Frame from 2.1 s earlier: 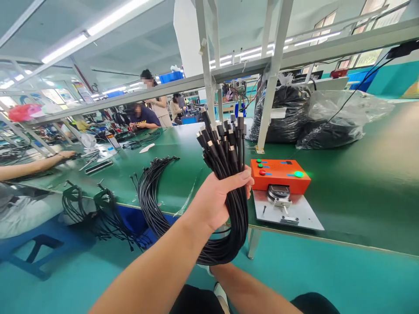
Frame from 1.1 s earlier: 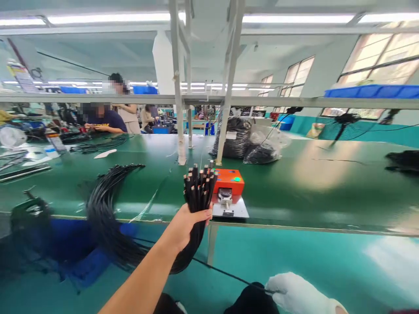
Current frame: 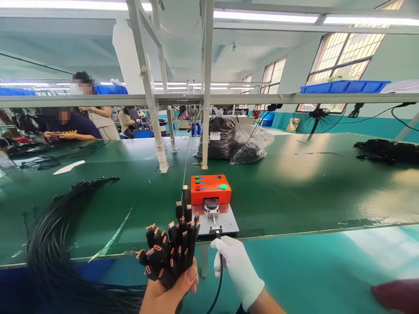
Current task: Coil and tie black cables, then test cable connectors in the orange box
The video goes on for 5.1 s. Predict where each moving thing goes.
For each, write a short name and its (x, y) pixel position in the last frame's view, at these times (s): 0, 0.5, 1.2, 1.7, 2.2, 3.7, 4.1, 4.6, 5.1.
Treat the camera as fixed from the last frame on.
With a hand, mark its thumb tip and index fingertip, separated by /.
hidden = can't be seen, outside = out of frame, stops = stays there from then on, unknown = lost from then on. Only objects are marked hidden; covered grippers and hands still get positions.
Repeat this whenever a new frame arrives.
bundle of black cables: (172, 260) (181, 262) (193, 251) (195, 249) (182, 250) (196, 252) (180, 246) (183, 247) (195, 250)
single black cable: hidden hidden (219, 244) (214, 242) (229, 272) hidden hidden hidden hidden
single black cable: hidden hidden hidden hidden hidden (218, 246) (221, 271) (220, 269) hidden
left hand: (199, 263)/(196, 262) (204, 267)/(196, 239) (211, 264)/(205, 230) (215, 263)/(206, 232) (202, 260)/(193, 239) (212, 259)/(205, 239) (201, 250)/(198, 249) (203, 255)/(200, 248) (212, 259)/(209, 242)
right hand: (215, 241)/(217, 251) (214, 232)/(211, 241) (211, 244)/(210, 246) (209, 251)/(217, 256) (224, 243)/(217, 243) (222, 237)/(217, 232) (217, 239)/(218, 252) (215, 233)/(214, 242) (216, 241)/(209, 238)

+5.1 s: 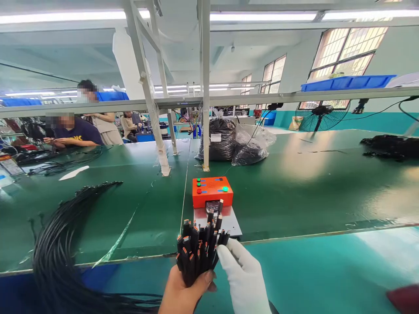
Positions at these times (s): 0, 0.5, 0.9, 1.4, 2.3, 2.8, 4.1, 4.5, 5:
bundle of black cables: (198, 255) (180, 246) (185, 250) (185, 249) (182, 252) (185, 248) (183, 249) (190, 249) (190, 251)
single black cable: (221, 248) (223, 272) (222, 276) hidden hidden hidden hidden hidden hidden
left hand: (214, 264)/(211, 247) (204, 248)/(200, 234) (208, 262)/(205, 246) (205, 259)/(201, 252) (204, 257)/(200, 248) (197, 251)/(199, 246) (206, 256)/(203, 251) (209, 262)/(205, 251) (212, 264)/(205, 248)
right hand: (219, 245)/(211, 242) (225, 239)/(224, 251) (217, 240)/(221, 252) (210, 276)/(212, 270) (219, 240)/(220, 250) (212, 267)/(211, 263) (214, 229)/(218, 242) (217, 257)/(215, 246) unknown

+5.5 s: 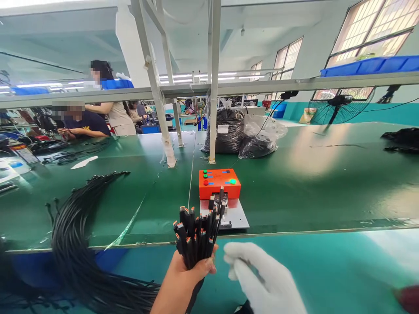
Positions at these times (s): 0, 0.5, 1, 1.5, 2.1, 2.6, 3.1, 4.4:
bundle of black cables: (196, 241) (201, 241) (200, 239) (193, 236) (193, 242) (199, 241) (210, 252) (212, 250)
single black cable: hidden (217, 247) (217, 267) (228, 273) (224, 257) hidden hidden hidden
single black cable: hidden hidden hidden hidden hidden hidden (227, 239) (228, 248)
left hand: (212, 257)/(212, 240) (225, 256)/(218, 233) (219, 254)/(209, 227) (213, 248)/(210, 240) (217, 251)/(205, 227) (218, 253)/(213, 245) (228, 269)/(226, 256) (223, 262)/(217, 257)
right hand: (237, 259)/(232, 252) (215, 252)/(211, 250) (225, 250)/(222, 259) (232, 238)/(233, 258) (223, 227)/(222, 236) (229, 240)/(229, 228) (232, 214)/(225, 209) (233, 224)/(224, 217)

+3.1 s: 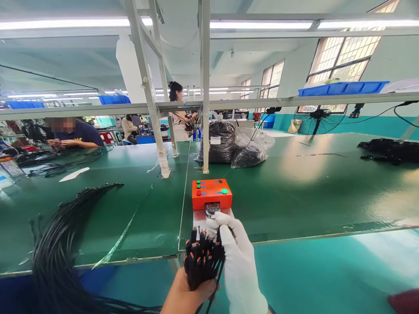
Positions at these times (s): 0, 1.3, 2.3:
bundle of black cables: (203, 263) (205, 262) (192, 249)
single black cable: (219, 249) (220, 258) (238, 283)
left hand: (220, 279)/(218, 267) (216, 273)/(210, 269) (209, 260)/(209, 260)
right hand: (223, 223)/(217, 219) (225, 234)/(216, 227) (227, 246)/(221, 255)

